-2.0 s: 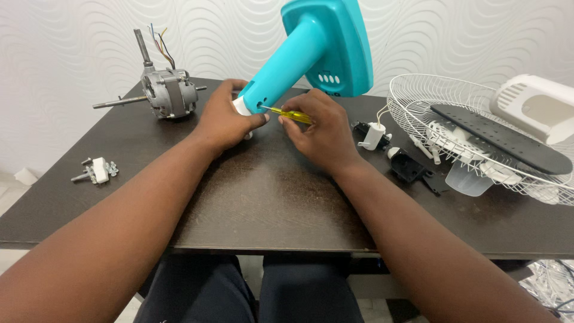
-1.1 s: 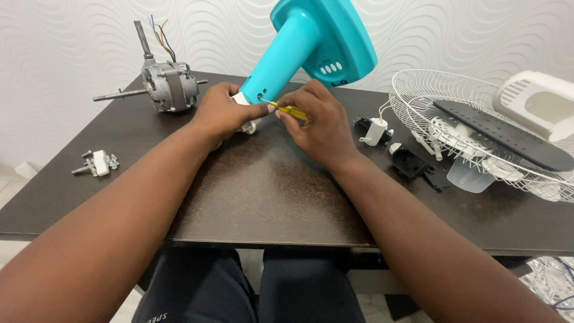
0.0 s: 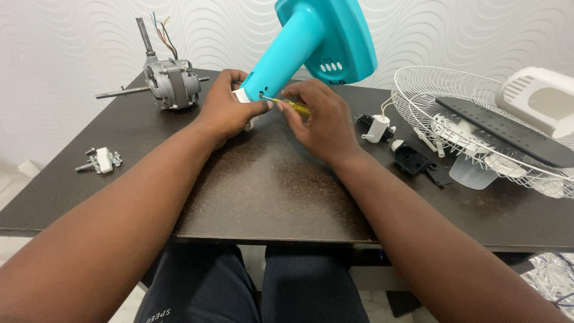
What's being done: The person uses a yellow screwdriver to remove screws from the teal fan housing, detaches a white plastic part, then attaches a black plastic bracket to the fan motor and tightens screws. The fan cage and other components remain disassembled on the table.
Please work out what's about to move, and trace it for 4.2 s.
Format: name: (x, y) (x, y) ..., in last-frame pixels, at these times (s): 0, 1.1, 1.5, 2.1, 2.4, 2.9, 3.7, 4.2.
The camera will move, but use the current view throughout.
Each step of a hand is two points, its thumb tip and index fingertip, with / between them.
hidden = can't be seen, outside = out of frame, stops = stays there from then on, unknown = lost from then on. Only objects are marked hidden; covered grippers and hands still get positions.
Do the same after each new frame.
teal fan stand: (309, 34) (320, 38) (319, 37) stops
left hand: (271, 106)/(247, 79) (270, 111)/(251, 89) (270, 110)/(252, 89) (269, 110)/(251, 84) (268, 110)/(251, 85) (270, 110)/(249, 91) (271, 112)/(251, 103) (269, 111)/(250, 101)
right hand: (280, 106)/(286, 95) (283, 109)/(285, 86) (281, 105)/(285, 85) (280, 105)/(289, 80) (281, 101)/(289, 79) (279, 105)/(290, 86) (282, 104)/(295, 92) (281, 104)/(296, 107)

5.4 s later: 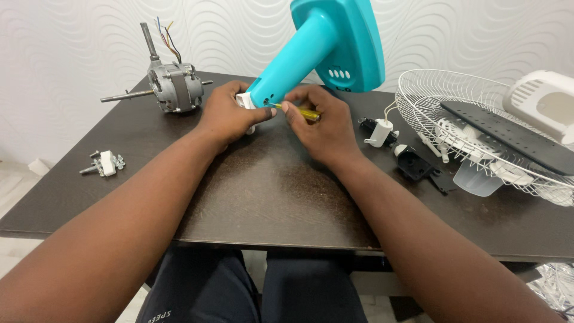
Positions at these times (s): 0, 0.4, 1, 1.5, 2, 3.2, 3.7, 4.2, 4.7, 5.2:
teal fan stand: (321, 39) (320, 38) (318, 40) (316, 44) (316, 45) (317, 44) (318, 44) (327, 48) stops
yellow screwdriver: (301, 112) (304, 110) (300, 112) (296, 113) (302, 112) (315, 108) (313, 110) (324, 91) (289, 111) (291, 108)
long metal bolt: (266, 102) (266, 101) (264, 101) (262, 105) (262, 104) (265, 104) (266, 105) (269, 110) (271, 112) (273, 115)
left hand: (272, 113)/(256, 100) (272, 113)/(255, 101) (270, 114)/(253, 96) (269, 117)/(254, 99) (269, 117)/(253, 99) (271, 117)/(250, 102) (272, 120)/(253, 106) (272, 124)/(259, 111) stops
right hand: (285, 108)/(290, 100) (287, 104)/(297, 105) (281, 107)/(290, 93) (283, 111)/(292, 83) (288, 103)/(296, 97) (322, 92)/(318, 102) (317, 94)/(314, 105) (313, 90)/(312, 103) (270, 116)/(282, 127) (278, 117)/(284, 123)

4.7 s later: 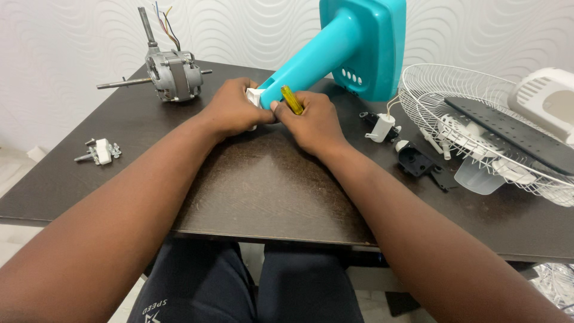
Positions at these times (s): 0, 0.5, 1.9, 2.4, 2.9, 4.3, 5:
yellow screwdriver: (292, 101) (295, 98) (315, 86) (320, 83) (318, 82) (311, 83) (319, 80)
white plastic hinge part: (254, 97) (251, 96) (253, 98) (249, 94) (243, 95) (246, 111) (253, 114)
long metal bolt: (274, 102) (276, 104) (307, 81) (314, 79) (312, 79) (304, 75) (315, 70)
left hand: (274, 118)/(261, 97) (272, 118)/(260, 96) (280, 118)/(259, 99) (279, 104)/(262, 105) (271, 90)/(260, 95) (241, 81)/(257, 92) (264, 89)/(263, 92)
right hand: (273, 106)/(285, 118) (281, 107)/(288, 113) (301, 89)/(302, 99) (308, 85)/(306, 96) (308, 83)/(305, 96) (299, 77)/(291, 97) (309, 71)/(296, 86)

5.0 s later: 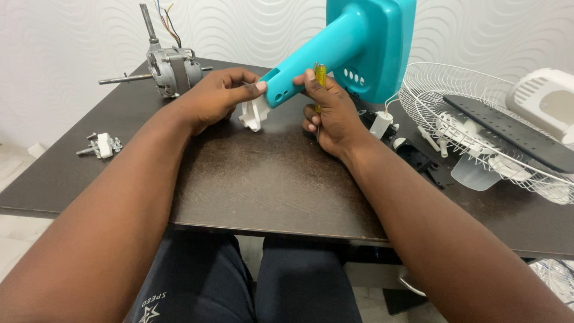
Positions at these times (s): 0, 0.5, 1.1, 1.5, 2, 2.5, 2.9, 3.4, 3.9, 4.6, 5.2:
teal fan stand: (347, 39) (349, 37) (348, 39) (340, 41) (326, 43) (331, 46) (332, 44) (334, 40) stops
yellow screwdriver: (320, 79) (322, 78) (317, 79) (314, 79) (313, 80) (313, 80) (310, 80) (309, 82) (308, 84) (317, 85) (315, 87)
white plastic hinge part: (254, 112) (254, 108) (251, 112) (278, 134) stops
long metal bolt: (317, 68) (318, 68) (314, 69) (309, 70) (307, 72) (307, 72) (301, 73) (296, 79) (292, 84) (292, 85) (272, 100)
left hand: (265, 87)/(264, 90) (251, 96)/(264, 82) (256, 96)/(261, 86) (265, 93)/(258, 92) (252, 105)/(240, 99) (253, 111)/(237, 101) (250, 106)/(232, 92) (254, 101)/(233, 87) (226, 62)/(223, 80) (221, 69)/(239, 53) (231, 86)/(229, 52)
right hand: (311, 70)/(297, 84) (313, 69)/(299, 81) (307, 71)/(293, 84) (302, 72)/(290, 87) (301, 73)/(291, 89) (300, 73)/(291, 89) (293, 77)/(287, 94) (289, 85)/(286, 96) (287, 90)/(280, 92) (285, 92)/(298, 83) (281, 98)/(285, 95)

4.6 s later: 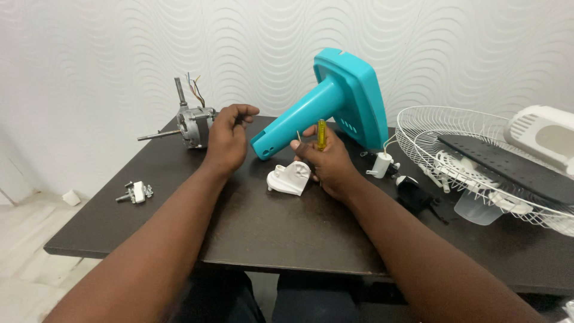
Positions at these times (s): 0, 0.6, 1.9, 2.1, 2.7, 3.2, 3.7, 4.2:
long metal bolt: (299, 136) (282, 150) (281, 145) (282, 143) (282, 144) (282, 144) (280, 146) (282, 140)
left hand: (238, 125)/(253, 111) (247, 139)/(245, 111) (269, 147)/(272, 141) (271, 145)/(274, 140) (273, 145)/(276, 140) (274, 146)/(278, 142) (273, 141)/(273, 132) (277, 155)/(276, 144)
right hand: (293, 144)/(304, 134) (290, 148)/(293, 145) (291, 143)/(292, 141) (291, 143)/(292, 140) (292, 142)/(292, 140) (290, 143)/(291, 144) (287, 145)/(290, 148) (290, 144)/(291, 141)

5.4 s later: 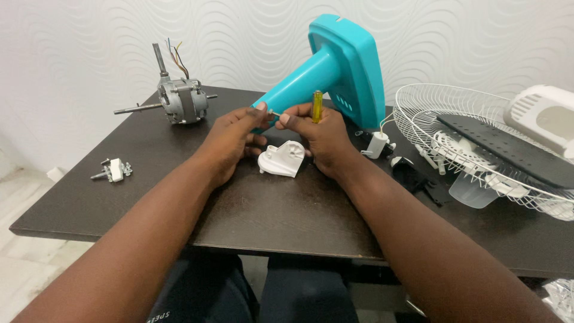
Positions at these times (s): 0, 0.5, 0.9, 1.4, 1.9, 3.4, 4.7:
yellow screwdriver: (317, 107) (314, 108) (313, 108) (313, 109) (312, 110) (308, 110) (306, 114)
long metal bolt: (275, 114) (274, 117) (273, 120) (272, 121) (271, 123) (229, 154) (177, 159)
small metal nut: (270, 111) (269, 115) (269, 119) (268, 120) (269, 122) (222, 154) hidden
left hand: (262, 107)/(270, 118) (256, 104)/(269, 126) (255, 101)/(270, 117) (253, 100)/(269, 119) (252, 100)/(269, 120) (215, 156)/(215, 150) (178, 170)/(170, 152)

